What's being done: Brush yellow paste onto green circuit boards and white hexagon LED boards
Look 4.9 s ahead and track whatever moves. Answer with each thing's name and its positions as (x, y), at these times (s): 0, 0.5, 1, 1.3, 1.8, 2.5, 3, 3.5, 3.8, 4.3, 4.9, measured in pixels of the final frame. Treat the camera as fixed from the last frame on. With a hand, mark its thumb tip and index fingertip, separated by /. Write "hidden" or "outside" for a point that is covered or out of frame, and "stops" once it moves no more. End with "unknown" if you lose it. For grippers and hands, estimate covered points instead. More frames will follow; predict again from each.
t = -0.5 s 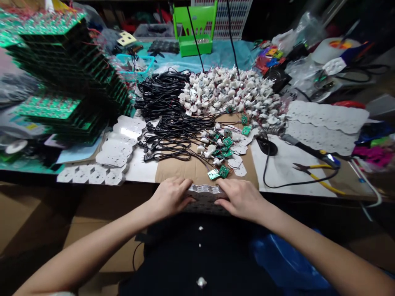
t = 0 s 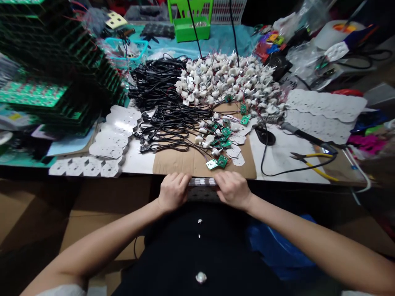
stack of white hexagon LED board panels: (202, 188) (203, 203) (203, 196) (202, 202) (202, 192) (198, 192) (202, 193) stops
white hexagon LED board strip: hidden hidden hidden hidden hidden (98, 137) (105, 145) stops
left hand: (189, 185)/(189, 180) (188, 204)/(184, 200) (190, 199)/(186, 195) (189, 210)/(184, 200) (183, 187)/(191, 182) (105, 133)/(92, 135) (190, 197)/(196, 180) (189, 199)/(197, 186) (188, 199)/(196, 189) (190, 203)/(198, 193) (189, 199)/(199, 186)
right hand: (218, 186)/(215, 181) (221, 198)/(221, 200) (219, 197)/(219, 192) (218, 207)/(221, 198) (218, 182)/(214, 182) (215, 183)/(213, 177) (215, 199)/(212, 187) (219, 198)/(214, 184) (219, 196)/(214, 181) (217, 202)/(217, 194) (219, 199)/(211, 184)

